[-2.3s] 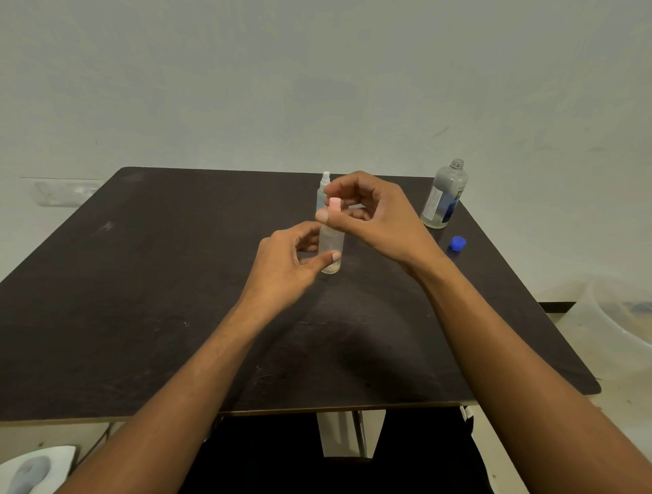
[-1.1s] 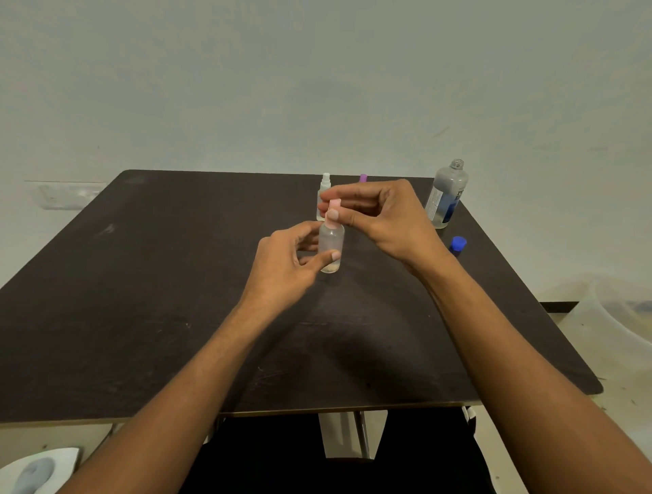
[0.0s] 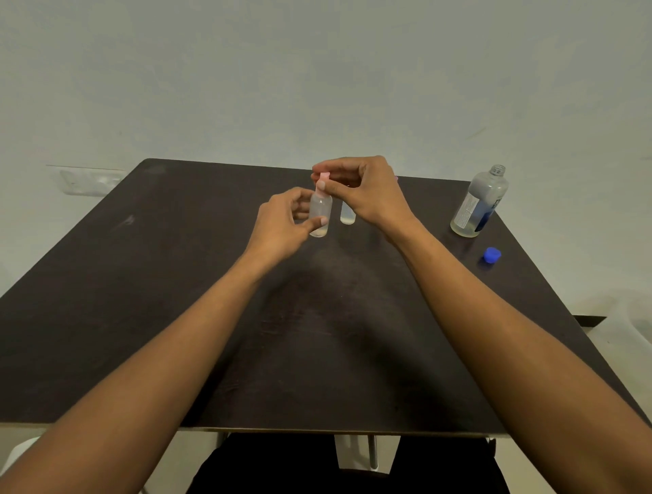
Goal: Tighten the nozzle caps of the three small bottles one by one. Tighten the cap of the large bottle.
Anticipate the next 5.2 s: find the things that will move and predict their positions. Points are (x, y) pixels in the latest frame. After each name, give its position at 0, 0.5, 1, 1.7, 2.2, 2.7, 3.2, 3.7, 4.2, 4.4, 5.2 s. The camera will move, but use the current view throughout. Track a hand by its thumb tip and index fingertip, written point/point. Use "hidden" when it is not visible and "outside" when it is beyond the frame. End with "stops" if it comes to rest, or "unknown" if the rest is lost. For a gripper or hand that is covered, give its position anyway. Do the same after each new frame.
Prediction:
small spray bottle with pink nozzle: (321, 208) (313, 194) (310, 201) stops
large clear bottle with blue label: (479, 204) (479, 204) (479, 204) (479, 204) (479, 204) (479, 204) (479, 204) (482, 202) (479, 200) (476, 196) (424, 215)
blue bottle cap: (491, 256) (491, 256) (491, 256) (491, 256) (491, 256) (491, 256) (491, 256) (494, 252) (495, 243) (505, 224) (467, 162)
left hand: (328, 219)/(317, 198) (318, 204)/(309, 187) (314, 211)/(307, 193) (313, 202)/(294, 173) (355, 200)/(340, 157) (409, 216)/(396, 173) (483, 218)/(469, 184) (498, 220)/(473, 190) (491, 219)/(470, 193) (488, 215)/(465, 187) (436, 241)/(412, 197)
right hand: (325, 183)/(321, 169) (326, 168)/(311, 161) (323, 179)/(310, 170) (335, 171)/(326, 151) (406, 181)/(403, 149) (437, 198)/(438, 166) (517, 218)/(521, 194) (490, 254)/(499, 230) (490, 248)/(499, 233) (501, 228)/(510, 217) (472, 175)/(468, 151)

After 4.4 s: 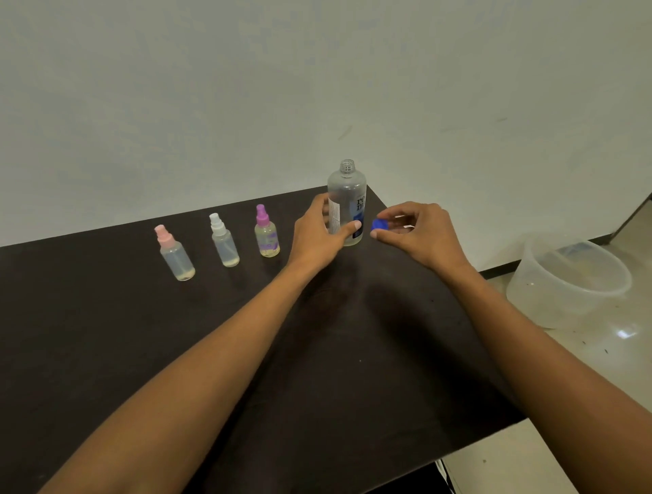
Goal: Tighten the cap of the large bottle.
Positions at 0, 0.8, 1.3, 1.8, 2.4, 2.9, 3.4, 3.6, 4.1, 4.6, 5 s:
large clear bottle with blue label: (347, 204) (279, 251) (260, 255) (259, 257) (267, 259) (275, 266) (280, 257) (282, 258) (285, 253) (338, 228) (336, 212)
blue bottle cap: (379, 226) (285, 192) (246, 200) (245, 210) (257, 213) (272, 216) (270, 203) (273, 205) (279, 184) (338, 176) (336, 170)
left hand: (360, 223)/(333, 198) (290, 281)/(258, 235) (272, 285)/(235, 234) (270, 290)/(232, 234) (277, 293)/(236, 235) (286, 298)/(247, 239) (291, 289)/(251, 231) (294, 289)/(256, 234) (301, 278)/(267, 230) (352, 248)/(324, 219) (347, 229)/(323, 204)
right hand: (375, 233)/(381, 218) (292, 205)/(280, 180) (247, 211)/(232, 190) (211, 206)/(224, 179) (214, 204)/(233, 179) (224, 206)/(292, 208) (253, 205)/(265, 187) (240, 200)/(279, 188) (296, 234)/(301, 203) (349, 212)/(351, 189) (344, 200)/(347, 180)

